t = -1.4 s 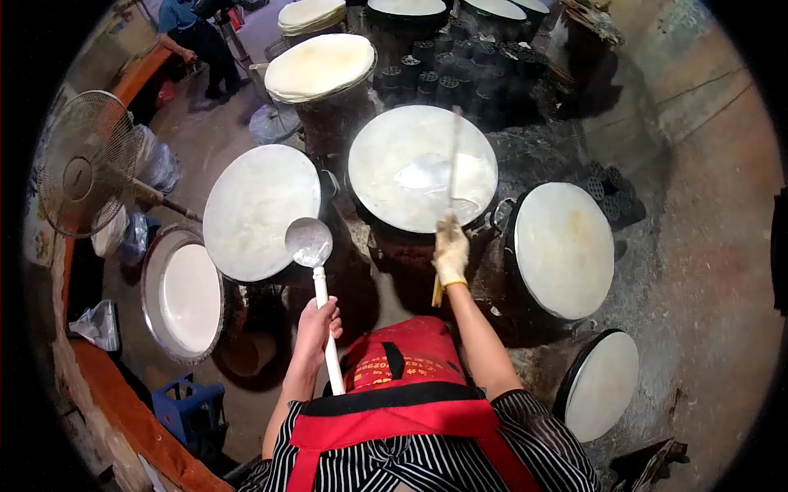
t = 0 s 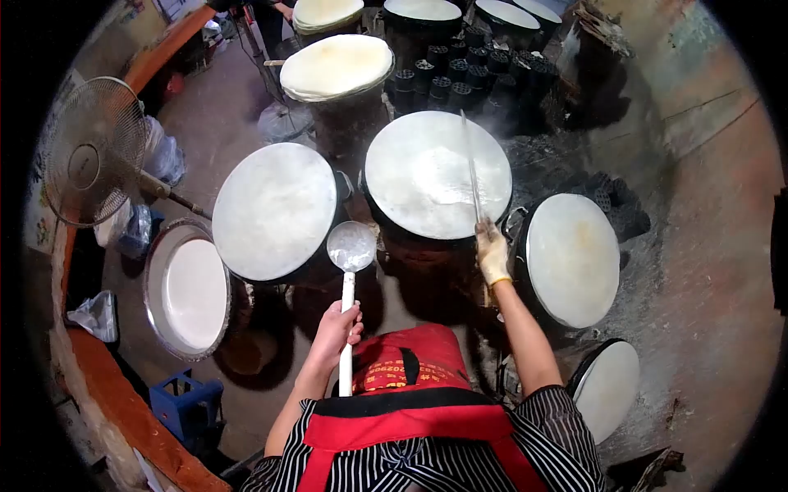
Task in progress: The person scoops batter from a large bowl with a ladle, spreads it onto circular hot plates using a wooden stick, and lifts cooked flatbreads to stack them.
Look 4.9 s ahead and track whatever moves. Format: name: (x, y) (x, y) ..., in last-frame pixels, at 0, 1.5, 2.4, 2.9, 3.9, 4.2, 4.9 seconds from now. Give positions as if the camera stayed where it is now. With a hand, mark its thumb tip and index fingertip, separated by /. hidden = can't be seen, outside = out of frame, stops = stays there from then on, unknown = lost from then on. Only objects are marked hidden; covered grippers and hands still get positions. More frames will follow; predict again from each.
metal ladle with white handle: (348, 285) (372, 202) (432, 264) (478, 234) (217, 242) (215, 248) (201, 292)
long flat wooden stick: (477, 203) (424, 273) (534, 230) (676, 204) (450, 36) (430, 93) (310, 197)
thin round flatbread: (573, 260) (573, 260) (591, 260) (630, 249) (378, 38) (384, 82) (395, 66)
left hand: (358, 305)/(358, 307) (378, 213)/(376, 220) (429, 276)/(436, 278) (470, 247)/(478, 249) (221, 251)/(227, 248) (215, 257)/(222, 252) (203, 296)/(201, 286)
right hand: (470, 235)/(473, 226) (434, 303)/(436, 293) (547, 279)/(559, 264) (649, 263)/(649, 257) (426, 37)/(428, 40) (413, 101)/(414, 103) (316, 223)/(321, 217)

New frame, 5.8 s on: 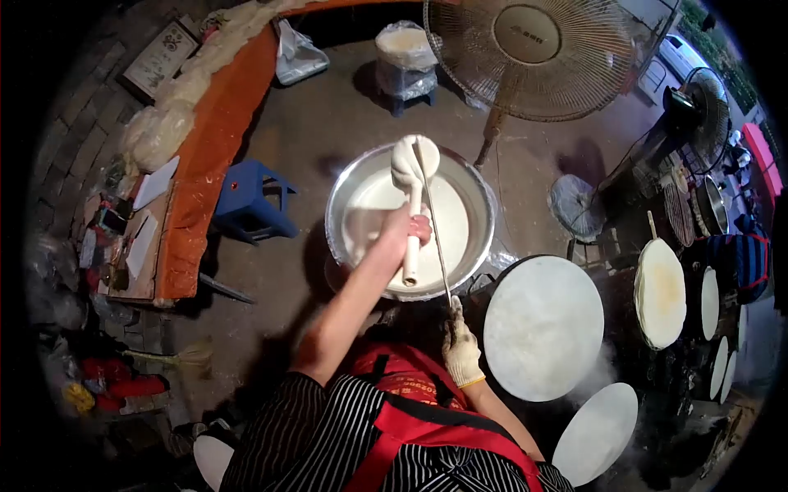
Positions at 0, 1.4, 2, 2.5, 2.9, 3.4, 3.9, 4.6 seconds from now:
metal ladle with white handle: (416, 199) outside outside outside outside outside outside outside
long flat wooden stick: (438, 244) outside outside outside outside outside outside outside
left hand: (409, 200)/(419, 211) outside outside outside outside outside outside outside
right hand: (447, 328)/(459, 301) outside outside outside outside outside outside outside

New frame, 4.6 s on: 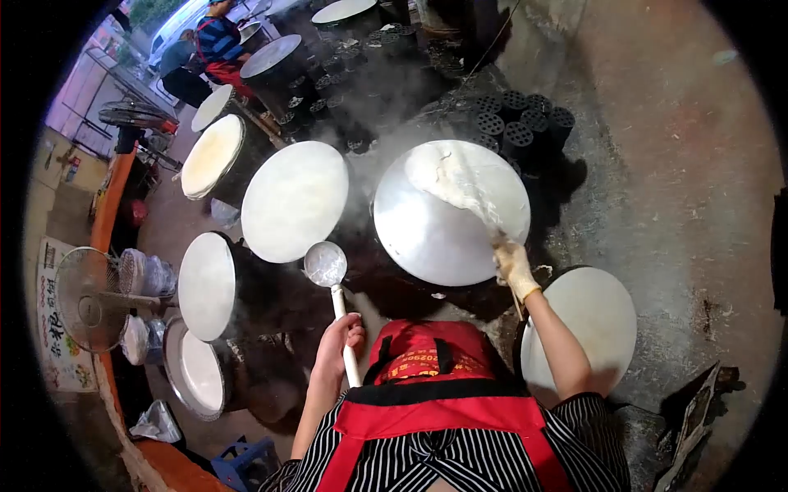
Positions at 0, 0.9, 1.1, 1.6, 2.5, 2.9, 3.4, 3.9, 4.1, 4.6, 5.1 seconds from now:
metal ladle with white handle: (339, 304) (340, 314) (343, 308) (297, 292) (264, 320) (298, 322) (346, 324) (352, 317) (362, 315) (366, 308) (410, 262)
long flat wooden stick: (491, 224) (460, 209) (494, 252) (446, 296) (372, 251) (432, 294) (479, 290) (511, 274) (467, 273) (482, 267) (439, 291)
left hand: (352, 315)/(355, 317) (353, 324)/(356, 328) (354, 319)/(359, 323) (297, 310)/(306, 310) (267, 338)/(277, 332) (301, 340)/(311, 336) (353, 344)/(358, 340) (361, 340)/(364, 339) (362, 330)/(369, 333) (370, 319)/(369, 325) (417, 271)/(419, 273)
right hand: (496, 246)/(492, 243) (493, 239)/(487, 236) (509, 276)/(503, 269) (424, 339)/(416, 325) (365, 264)/(358, 260) (425, 322)/(421, 316) (487, 326)/(484, 316) (498, 300)/(494, 290) (467, 302)/(467, 296) (484, 298)/(483, 289) (448, 322)/(444, 316)

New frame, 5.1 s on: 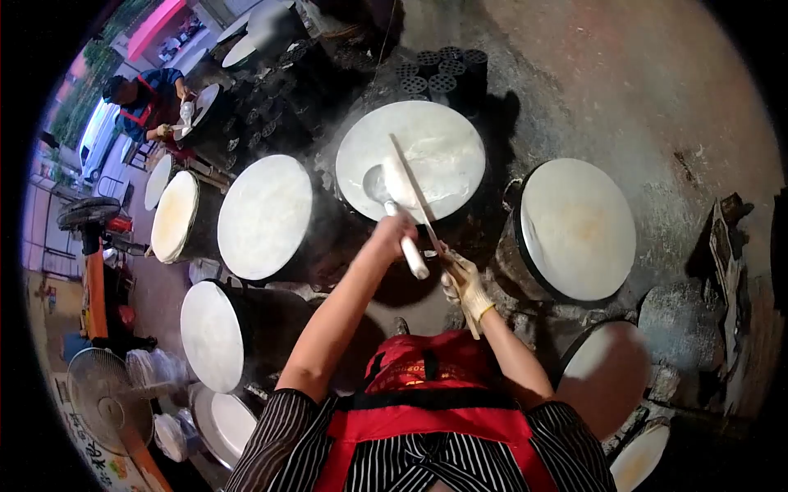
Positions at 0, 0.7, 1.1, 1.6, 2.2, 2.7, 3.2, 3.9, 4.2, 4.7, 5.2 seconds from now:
metal ladle with white handle: (393, 212) (316, 302) (338, 307) (394, 290) (439, 210) (544, 209) (553, 252) (640, 294) (620, 247) (612, 186) (475, 173)
long flat wooden stick: (431, 231) (435, 265) (475, 286) (479, 276) (519, 198) hidden outside (640, 462) (609, 335) (590, 265) (581, 267)
thin round flatbread: (577, 229) (577, 229) (577, 229) (577, 229) (578, 227) (744, 347) (639, 456) stops
left hand: (403, 217)/(405, 219) (320, 309)/(319, 313) (339, 314)/(338, 321) (389, 300)/(399, 302) (436, 223)/(442, 225) (536, 212)/(545, 218) (539, 239)/(547, 246) (634, 308)/(627, 299) (614, 256)/(610, 260) (596, 185)/(599, 184) (476, 185)/(472, 189)
right hand: (452, 255)/(445, 253) (440, 318)/(448, 303) (494, 322)/(467, 333) (494, 338)/(499, 321) (546, 240)/(554, 233) unknown

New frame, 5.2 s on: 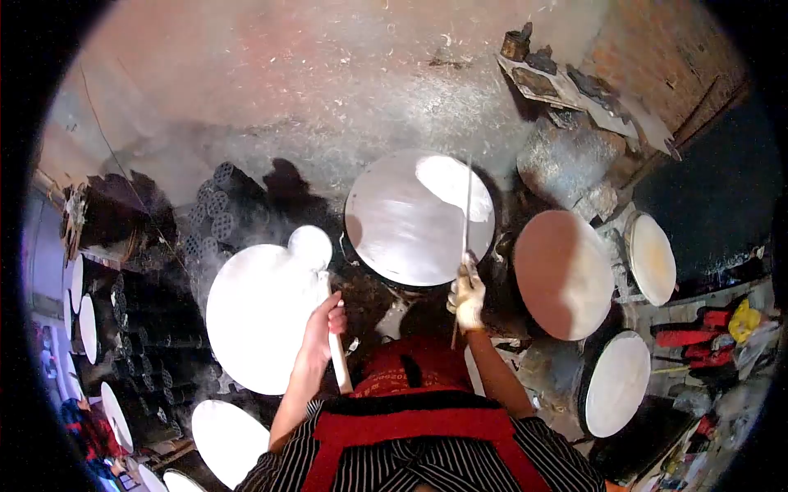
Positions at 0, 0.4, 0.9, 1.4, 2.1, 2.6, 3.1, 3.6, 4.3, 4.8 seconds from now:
metal ladle with white handle: (325, 288) (312, 321) (342, 349) (362, 365) (397, 383) (369, 363) (313, 424) (306, 435) (338, 421) (399, 384)
long flat wooden stick: (465, 246) (432, 232) (443, 235) (443, 225) (431, 198) (471, 247) (372, 269) (415, 294) (452, 294) (471, 286)
left hand: (336, 295)/(336, 301) (330, 324)/(332, 329) (360, 344)/(363, 345) (378, 358)/(381, 352) (414, 375)/(418, 370) (387, 367)/(393, 364) (333, 433)/(331, 422) (325, 442)/(327, 435) (357, 430)/(358, 419) (420, 390)/(421, 384)
right hand: (476, 269)/(462, 267) (451, 253)/(447, 247) (473, 250)/(464, 248) (490, 236)/(476, 233) (472, 213)/(465, 211) (486, 273)/(481, 270) (370, 298)/(369, 284) (409, 322)/(414, 312) (455, 308)/(445, 315) (480, 310)/(477, 315)

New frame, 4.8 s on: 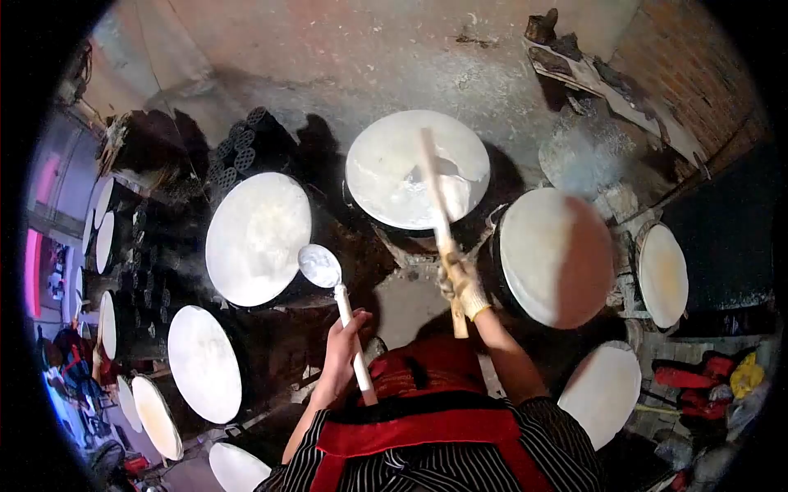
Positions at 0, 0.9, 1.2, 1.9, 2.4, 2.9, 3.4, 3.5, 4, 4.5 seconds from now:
metal ladle with white handle: (342, 304) (345, 286) (343, 284) (379, 212) (346, 226) (331, 319) (387, 301) (395, 292) (431, 233) (471, 330)
long flat wooden stick: (443, 231) (421, 207) (433, 224) (450, 233) (425, 242) (395, 260) (504, 271) (500, 278) (731, 272) (685, 328)
thin round flatbread: (557, 257) (557, 257) (557, 257) (557, 257) (557, 257) (557, 257) (553, 259) (552, 260) (671, 226) (665, 272)
left hand: (361, 316)/(366, 313) (355, 299)/(354, 303) (352, 298)/(351, 301) (390, 221)/(386, 223) (347, 230)/(354, 231) (334, 326)/(334, 327) (383, 303)/(389, 303) (391, 295)/(399, 294) (424, 237)/(432, 237) (457, 347)/(462, 334)
right hand: (448, 257)/(446, 264) (419, 234)/(422, 227) (436, 246)/(437, 236) (462, 278)/(458, 271) (439, 280)/(437, 273) (419, 316)/(426, 296) (530, 320)/(543, 298) (545, 323)/(548, 305) (718, 271)/(715, 278) (677, 316)/(674, 317)

